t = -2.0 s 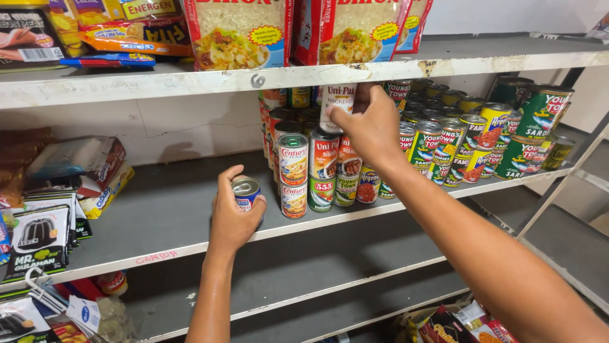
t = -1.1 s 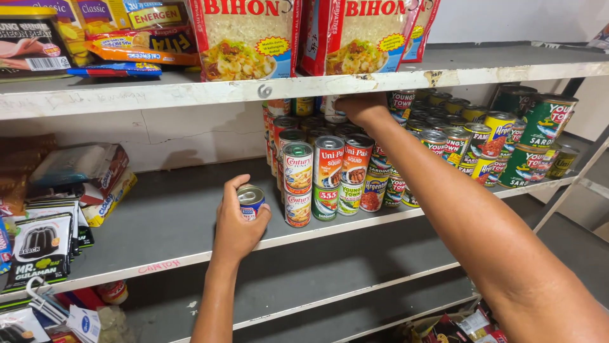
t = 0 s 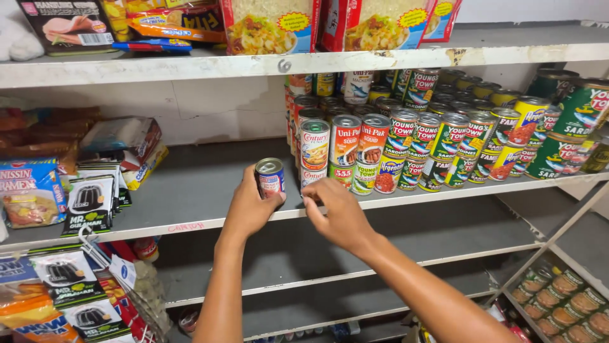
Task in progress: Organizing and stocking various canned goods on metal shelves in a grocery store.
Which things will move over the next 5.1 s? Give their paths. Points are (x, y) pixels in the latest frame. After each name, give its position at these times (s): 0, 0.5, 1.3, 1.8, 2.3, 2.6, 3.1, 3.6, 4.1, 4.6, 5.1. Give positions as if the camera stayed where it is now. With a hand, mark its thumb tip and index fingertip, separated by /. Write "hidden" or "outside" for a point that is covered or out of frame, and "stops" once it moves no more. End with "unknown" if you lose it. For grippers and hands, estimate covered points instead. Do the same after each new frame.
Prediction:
blue corned beef can: (271, 180) (279, 124) (328, 81) (332, 85) (331, 89) (330, 89) (336, 87) (336, 87) (336, 87) hidden hidden
left hand: (281, 195)/(263, 166) (298, 137)/(269, 113) (343, 89)/(324, 65) (344, 94)/(329, 66) (341, 92)/(326, 69) (339, 94)/(322, 72) (320, 92)/(305, 70) (297, 233)/(290, 220) (367, 287)/(364, 268) outside/(509, 332) outside
right hand: (307, 200)/(308, 191) (303, 209)/(305, 203) (303, 208)/(305, 202) (300, 209)/(302, 203) (299, 209)/(302, 204) (300, 209)/(302, 204) (302, 210)/(303, 203) (306, 213)/(307, 207) (411, 266)/(416, 242) outside outside

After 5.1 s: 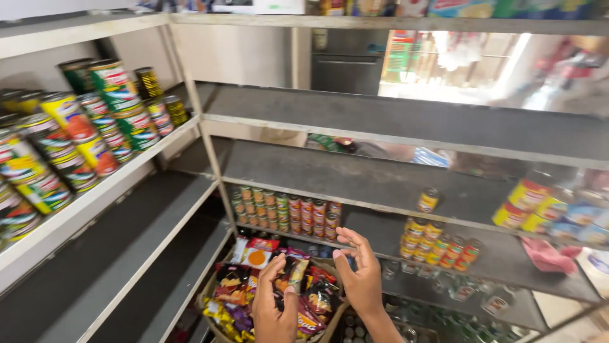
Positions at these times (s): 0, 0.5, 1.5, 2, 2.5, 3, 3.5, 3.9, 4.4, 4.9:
small yellow can: (428, 200) (428, 200) (428, 200) (428, 200) (428, 200) (446, 218) (473, 263) (467, 257) (469, 265) (467, 274)
red San Marino can: (472, 250) (472, 250) (472, 250) (472, 250) (472, 250) (472, 250) (472, 250) (481, 246) (482, 251) (489, 263)
left hand: (288, 288)/(282, 262) (356, 291)/(356, 261) (410, 301)/(410, 274) (455, 295)/(454, 274) (451, 209)/(431, 195) (459, 223)/(443, 205) (486, 267)/(472, 236) (480, 258)/(471, 236) (480, 263)/(471, 248) (483, 272)/(472, 254)
right hand: (336, 253)/(343, 230) (397, 262)/(410, 241) (444, 286)/(456, 270) (473, 281)/(483, 268) (464, 275)/(471, 262) (478, 267)/(487, 258) (482, 258)/(499, 248) (476, 252)/(493, 241) (475, 255)/(490, 251) (484, 269)/(505, 256)

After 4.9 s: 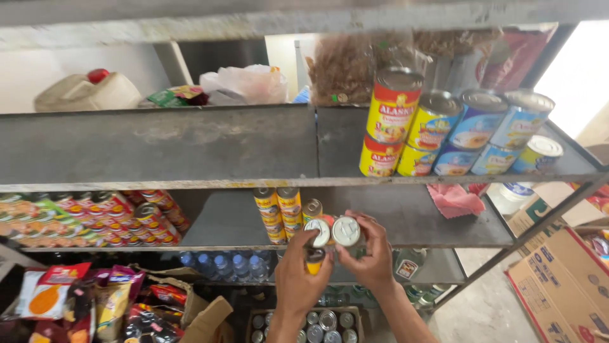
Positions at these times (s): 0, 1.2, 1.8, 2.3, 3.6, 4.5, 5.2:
right hand: (338, 246)/(359, 222) outside unknown

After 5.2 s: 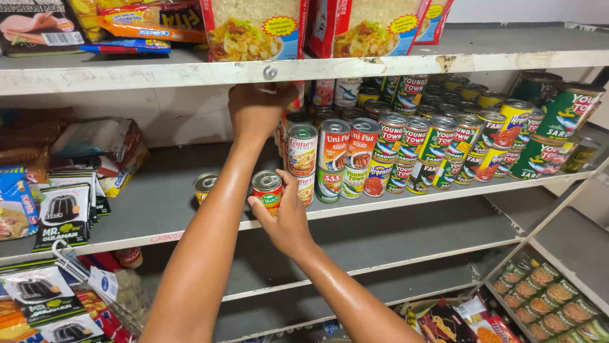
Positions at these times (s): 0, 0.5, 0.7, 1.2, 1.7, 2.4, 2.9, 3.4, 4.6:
small yellow can: (207, 190) (207, 190) (207, 190) (207, 190) (207, 190) (207, 190) (188, 207) (195, 198) (199, 189)
red San Marino can: (267, 191) (267, 192) (267, 193) (268, 192) (269, 192) (272, 196) (309, 192) (367, 112) (354, 93)
left hand: (297, 86)/(280, 80) (307, 82)/(287, 79) (308, 83)/(285, 76) (306, 100)/(287, 85) (306, 103)/(287, 85) (265, 131)/(248, 124) (220, 183)/(190, 175) (225, 185)/(189, 179) (210, 191)/(200, 173)
right hand: (251, 200)/(279, 172) (254, 200)/(280, 170) (253, 201)/(280, 171) (251, 201)/(279, 171) (252, 201)/(279, 171) (256, 206)/(282, 176) (292, 204)/(317, 167) (359, 107)/(373, 85) (350, 80)/(360, 63)

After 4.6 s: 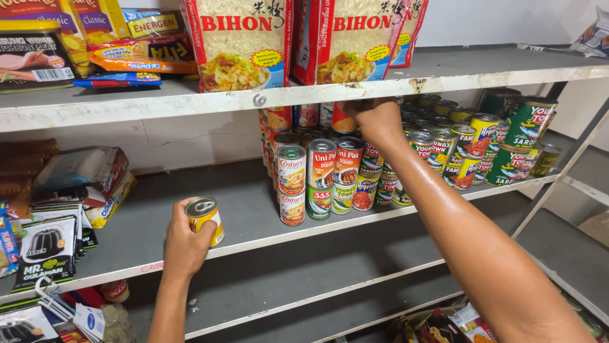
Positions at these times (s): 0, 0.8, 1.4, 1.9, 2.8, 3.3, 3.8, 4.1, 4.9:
small yellow can: (205, 221) (202, 221) (202, 220) (208, 220) (236, 160) (236, 156) (242, 151) stops
left hand: (210, 219)/(199, 202) (208, 219)/(198, 203) (209, 218)/(198, 201) (230, 225)/(198, 199) (246, 179)/(224, 159) (238, 173)/(233, 159) (237, 172)/(236, 160) (240, 172)/(231, 159) (241, 178)/(238, 156)
right hand: (341, 105)/(349, 89) (338, 110)/(347, 93) (337, 113)/(347, 95) (308, 190)/(318, 168) (226, 216)/(236, 183) (231, 208)/(235, 181) (231, 205)/(232, 183) (230, 201)/(231, 186) (227, 205)/(231, 187)

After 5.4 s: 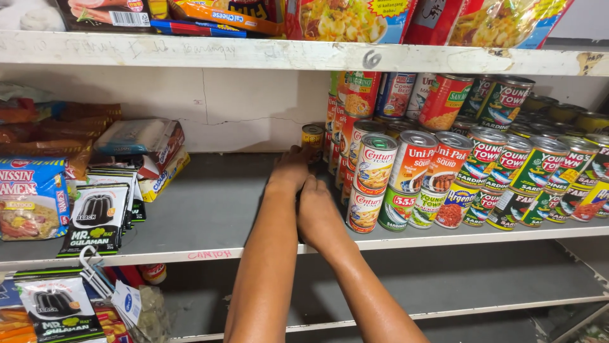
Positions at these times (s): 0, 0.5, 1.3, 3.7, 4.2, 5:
small yellow can: (312, 141) (312, 141) (342, 149) hidden hidden hidden
left hand: (313, 171)/(313, 149) (312, 171)/(310, 154) (342, 210)/(336, 198) unknown
right hand: (305, 201)/(307, 185) (304, 201)/(309, 185) (417, 285)/(414, 265) unknown

